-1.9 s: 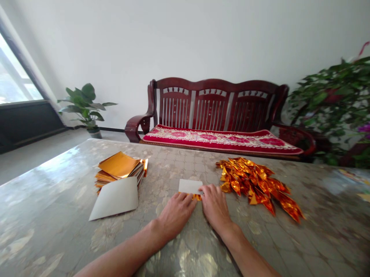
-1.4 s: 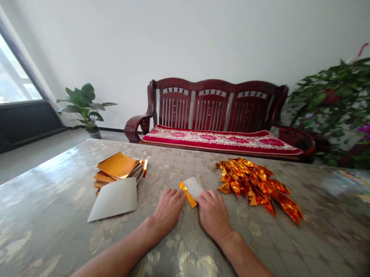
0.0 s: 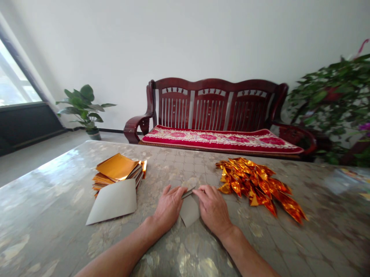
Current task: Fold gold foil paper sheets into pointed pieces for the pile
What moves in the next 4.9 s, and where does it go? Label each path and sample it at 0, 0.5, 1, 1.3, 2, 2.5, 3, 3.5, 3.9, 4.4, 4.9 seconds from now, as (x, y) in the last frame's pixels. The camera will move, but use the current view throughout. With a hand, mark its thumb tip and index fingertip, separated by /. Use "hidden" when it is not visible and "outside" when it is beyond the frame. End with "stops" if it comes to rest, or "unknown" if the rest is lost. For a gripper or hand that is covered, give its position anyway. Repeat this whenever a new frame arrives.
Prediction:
gold foil paper sheet with white back: (190, 206) (189, 206) (191, 201) (191, 201) (190, 201) (190, 198) (187, 198) stops
left hand: (179, 199)/(188, 191) (184, 201)/(187, 199) (188, 212)/(190, 209) (195, 220)/(191, 205) (181, 207)/(185, 206) (184, 199)/(182, 206) (179, 197)/(176, 200) (177, 198)/(176, 199) (176, 197)/(175, 198) (175, 197)/(176, 195) (174, 198)/(174, 192)
right hand: (202, 197)/(193, 191) (197, 199)/(193, 200) (196, 204)/(194, 200) (197, 209)/(194, 201) (197, 202)/(196, 201) (198, 195)/(198, 200) (197, 193)/(198, 198) (196, 192)/(198, 196) stops

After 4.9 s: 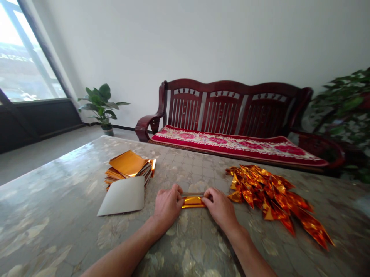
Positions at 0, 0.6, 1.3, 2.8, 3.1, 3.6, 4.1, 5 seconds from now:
left hand: (181, 200)/(182, 195) (180, 199)/(180, 192) (181, 198)/(180, 192) (189, 210)/(196, 204) (189, 211)/(195, 204) (188, 216)/(196, 205) (183, 218)/(188, 205) (186, 215)/(190, 208)
right hand: (205, 197)/(206, 200) (205, 197)/(206, 199) (205, 198)/(206, 196) (210, 195)/(207, 190) (207, 194)/(206, 189) (204, 195)/(205, 188) (204, 197)/(205, 188) (207, 194)/(204, 196)

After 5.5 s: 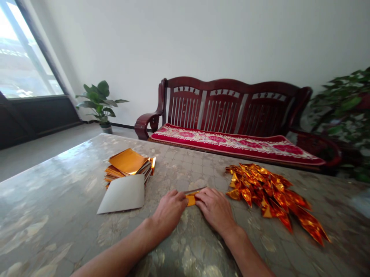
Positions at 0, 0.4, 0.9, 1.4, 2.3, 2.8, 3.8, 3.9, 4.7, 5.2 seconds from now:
left hand: (183, 206)/(187, 207) (184, 208)/(185, 209) (186, 203)/(186, 205) (185, 205)/(184, 206) (186, 201)/(184, 205) (180, 196)/(186, 198) (179, 199)/(191, 199) (179, 199)/(191, 200) (184, 194)/(187, 184) (183, 193)/(186, 185)
right hand: (198, 199)/(195, 198) (196, 202)/(194, 204) (197, 199)/(197, 205) (195, 201)/(196, 206) (194, 199)/(194, 203) (195, 198)/(194, 202) (195, 196)/(196, 200) (195, 196)/(196, 200) stops

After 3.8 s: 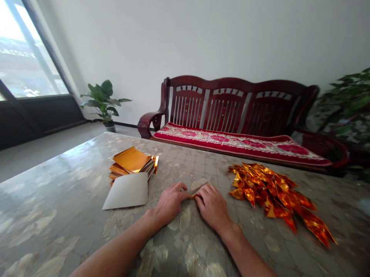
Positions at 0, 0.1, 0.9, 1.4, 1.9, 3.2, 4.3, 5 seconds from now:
left hand: (182, 197)/(194, 198) (181, 197)/(194, 198) (186, 192)/(190, 183) (186, 191)/(189, 183) (185, 191)/(188, 183) (190, 192)/(189, 182) (188, 193)/(188, 182) (194, 191)/(194, 193)

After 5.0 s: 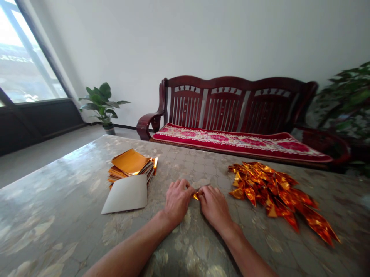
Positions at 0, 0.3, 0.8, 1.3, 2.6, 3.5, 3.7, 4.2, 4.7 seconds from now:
gold foil paper sheet with white back: (196, 195) (197, 195) (197, 196) (200, 196) (200, 196) (203, 209) stops
left hand: (194, 192)/(194, 194) (196, 200)/(196, 198) (192, 204)/(194, 202) (193, 203)/(195, 200) (199, 207)/(199, 207) (205, 223)/(204, 216) (205, 224)/(206, 214) stops
right hand: (202, 194)/(200, 196) (202, 195)/(200, 195) (203, 195)/(200, 195) (208, 196)/(204, 197) (212, 205)/(202, 211) (209, 195)/(203, 193) (208, 196)/(206, 199) (209, 196)/(208, 198) (206, 196)/(206, 195)

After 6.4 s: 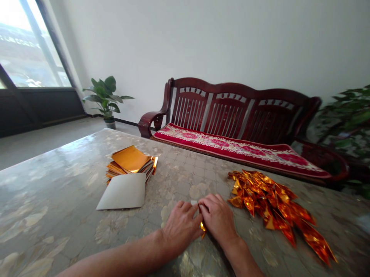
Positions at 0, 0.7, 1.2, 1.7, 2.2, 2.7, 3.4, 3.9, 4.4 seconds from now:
left hand: (202, 230)/(201, 221) (202, 231)/(201, 220) (203, 231)/(202, 217) (202, 232)/(202, 217) (202, 231)/(201, 215) (195, 213)/(197, 206) (198, 212)/(201, 206) (197, 210)/(199, 206) (197, 211)/(199, 204)
right hand: (202, 203)/(199, 206) (200, 205)/(196, 207) (204, 205)/(197, 196) (204, 204)/(197, 194) (203, 205)/(196, 194) (207, 205)/(199, 193) (207, 207)/(201, 190) (211, 210)/(202, 198) (211, 210)/(209, 212)

